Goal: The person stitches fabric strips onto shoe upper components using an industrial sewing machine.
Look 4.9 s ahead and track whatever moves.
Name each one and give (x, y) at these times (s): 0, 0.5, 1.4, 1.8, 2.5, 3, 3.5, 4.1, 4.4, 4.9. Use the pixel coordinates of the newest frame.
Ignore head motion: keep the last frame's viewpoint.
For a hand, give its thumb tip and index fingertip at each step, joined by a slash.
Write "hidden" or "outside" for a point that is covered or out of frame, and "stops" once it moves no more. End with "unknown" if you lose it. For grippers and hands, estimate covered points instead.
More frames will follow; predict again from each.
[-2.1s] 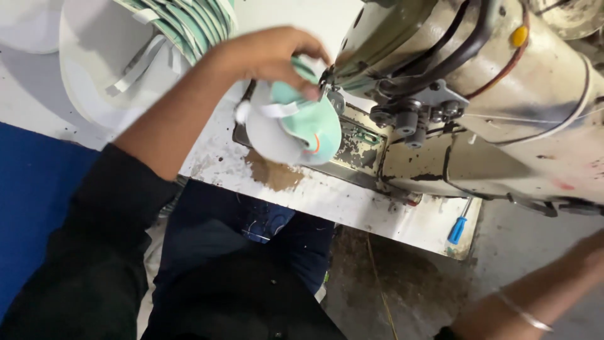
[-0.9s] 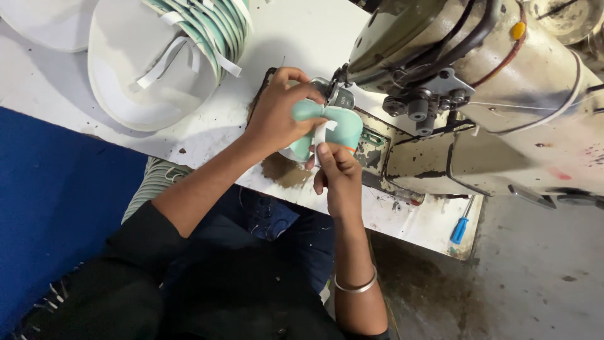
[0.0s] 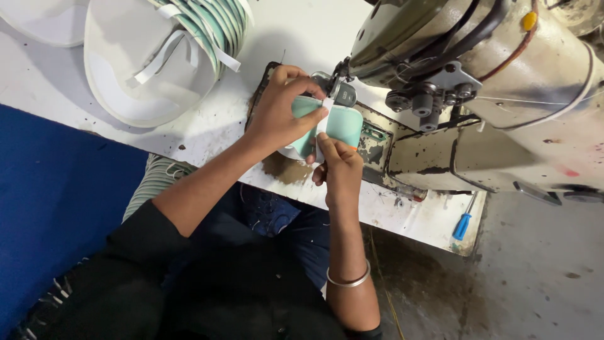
mint and white shoe upper with strip: (324, 127) (321, 130) (320, 115) (320, 107) (312, 107) (315, 104) (311, 100) (314, 108) (317, 115) (326, 105)
left hand: (322, 111)/(318, 99) (321, 109)/(319, 98) (326, 98)/(320, 80) (310, 125)/(304, 95) (315, 114)/(316, 93) (317, 113)/(316, 90) (322, 101)/(319, 79) (321, 88)/(312, 75) (347, 64)/(334, 64) (329, 84)/(317, 89)
right hand: (324, 135)/(312, 145) (341, 145)/(358, 131) (340, 132)/(356, 110) (341, 138)/(344, 127) (290, 160)/(315, 137) (335, 138)/(354, 122) (342, 113)/(352, 94) (471, 168)/(468, 159) unknown

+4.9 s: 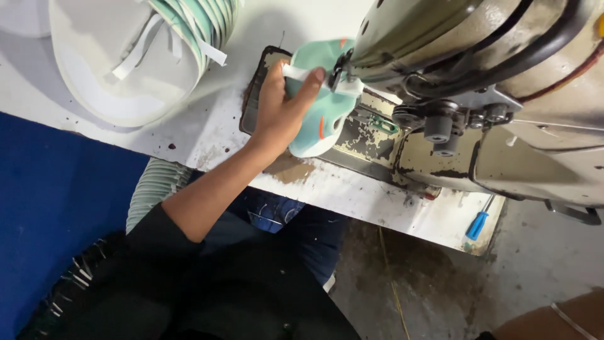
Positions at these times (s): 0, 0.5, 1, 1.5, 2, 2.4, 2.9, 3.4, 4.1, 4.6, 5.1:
mint and white shoe upper with strip: (319, 99) (321, 90) (310, 92) (320, 91) (323, 75) (324, 51) stops
mint and white shoe upper with strip: (125, 61) (125, 61) (125, 61) (125, 61) (125, 61) (125, 61) (107, 56) (159, 101) (227, 142) (226, 142) (262, 240)
left hand: (321, 74)/(310, 78) (322, 66)/(310, 68) (293, 96)/(301, 99) (293, 114)/(307, 87) (298, 91)/(314, 70) (301, 75)/(318, 55) (152, 3)/outside (231, 150)/(221, 134) (249, 172)/(241, 152) (255, 182)/(253, 173) (272, 247)/(259, 219)

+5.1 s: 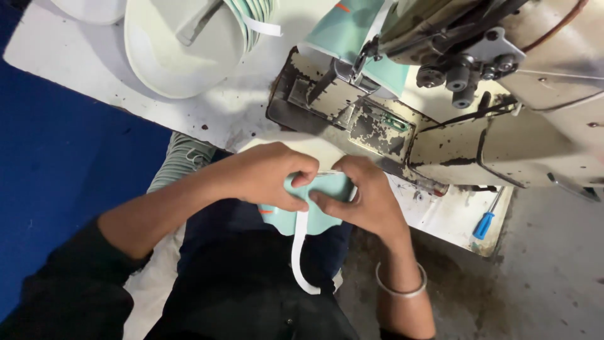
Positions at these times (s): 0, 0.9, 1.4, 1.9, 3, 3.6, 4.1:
mint and white shoe upper with strip: (359, 38) (359, 38) (374, 8) outside hidden hidden hidden
mint and white shoe upper with strip: (300, 189) (354, 86) (345, 89) (348, 84) (348, 84) (340, 80) (338, 86)
left hand: (301, 209)/(291, 183) (353, 98)/(353, 61) (364, 46)/(350, 20) (380, 19)/outside outside (339, 104)/(349, 83) (337, 104)/(348, 77)
right hand: (318, 200)/(332, 177) (376, 77)/(383, 71) (400, 104)/(406, 108) (420, 111)/(423, 104) (403, 105)/(416, 98) (337, 126)/(357, 112) (324, 162)/(336, 162)

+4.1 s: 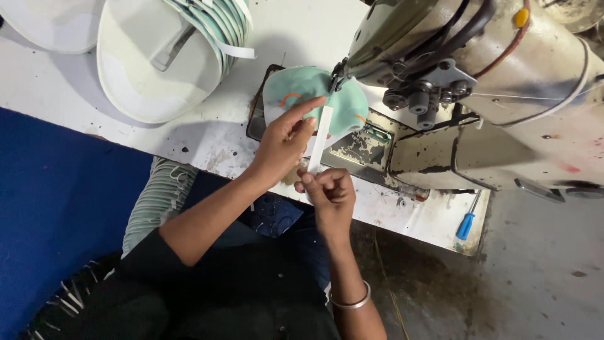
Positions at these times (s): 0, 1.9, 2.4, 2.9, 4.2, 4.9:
mint and white shoe upper with strip: (316, 107) (309, 107) (315, 100) (322, 94) (327, 84) (306, 73)
left hand: (316, 124)/(324, 99) (343, 42)/(335, 24) (323, 76)/(318, 65) (326, 73)/(321, 61) (307, 94)/(319, 75) (312, 113)/(313, 91)

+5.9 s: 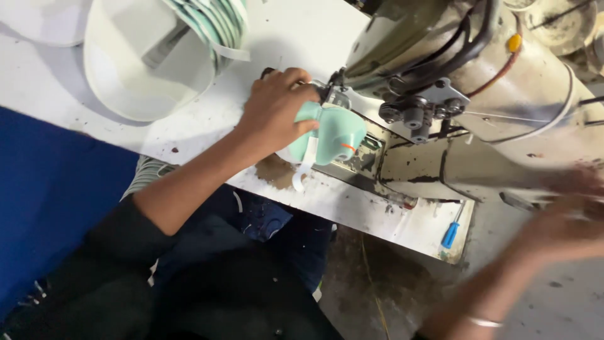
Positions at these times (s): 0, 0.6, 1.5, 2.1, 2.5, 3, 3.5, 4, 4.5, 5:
mint and white shoe upper with strip: (323, 134) (322, 136) (316, 140) (314, 136) (313, 125) (309, 125) (308, 116) (308, 117) (307, 116) (306, 111)
left hand: (313, 129)/(312, 104) (311, 133)/(314, 103) (312, 125)/(312, 110) (312, 122)/(313, 109) (313, 108)/(310, 94) (316, 109)/(308, 91) (300, 132)/(295, 103) (294, 127)/(307, 105) (307, 126)/(307, 105) (311, 120)/(310, 98)

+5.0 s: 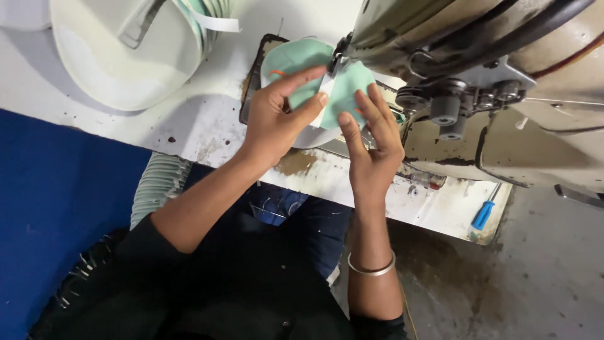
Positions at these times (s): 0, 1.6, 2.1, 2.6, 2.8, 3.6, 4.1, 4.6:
mint and white shoe upper with strip: (318, 90) (333, 80) (333, 71) (322, 77) (320, 72) (336, 69) (335, 62) (332, 39)
left hand: (324, 100)/(324, 72) (333, 64)/(325, 63) (333, 50)/(320, 53) (318, 55)/(310, 60) (298, 62)/(303, 77) (310, 82)/(327, 64) (302, 82)/(324, 62) (311, 59)/(329, 38)

